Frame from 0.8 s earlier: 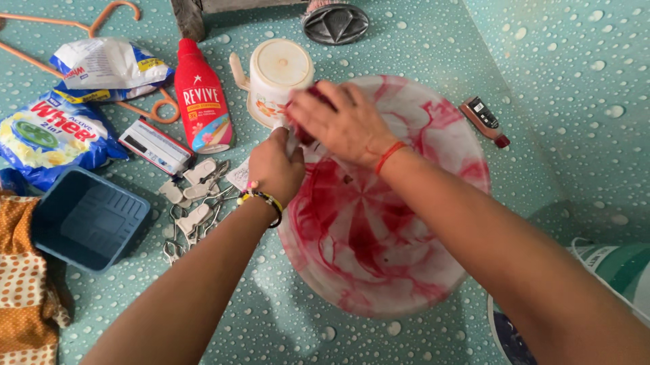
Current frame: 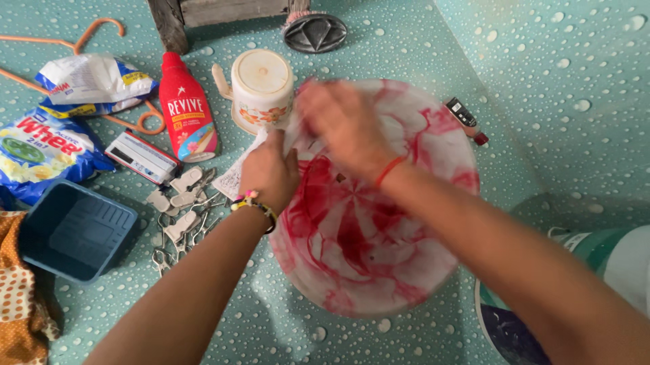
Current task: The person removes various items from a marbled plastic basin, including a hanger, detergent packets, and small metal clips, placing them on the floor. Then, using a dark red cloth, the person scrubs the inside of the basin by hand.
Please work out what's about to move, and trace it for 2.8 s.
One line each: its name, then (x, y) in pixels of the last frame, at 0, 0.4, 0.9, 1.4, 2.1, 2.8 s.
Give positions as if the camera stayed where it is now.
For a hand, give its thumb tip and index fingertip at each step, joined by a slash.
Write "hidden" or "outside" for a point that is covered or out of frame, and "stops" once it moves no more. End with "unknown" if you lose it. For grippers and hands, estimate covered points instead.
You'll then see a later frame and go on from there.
red and white marbled plastic basin: (371, 198) (369, 199) (369, 193) (368, 173) (375, 142) (355, 163)
dark red cloth: (311, 103) (327, 92) (434, 101) (309, 84) (450, 49) (483, 94)
left hand: (290, 152)/(281, 142) (291, 154)/(278, 138) (295, 161)/(277, 145) (288, 138)/(296, 102) (309, 124)/(311, 93) (298, 133)/(298, 112)
right hand: (317, 121)/(303, 105) (339, 115)/(316, 92) (431, 110)/(434, 87) (308, 116)/(287, 98) (457, 57)/(454, 24) (453, 108)/(472, 97)

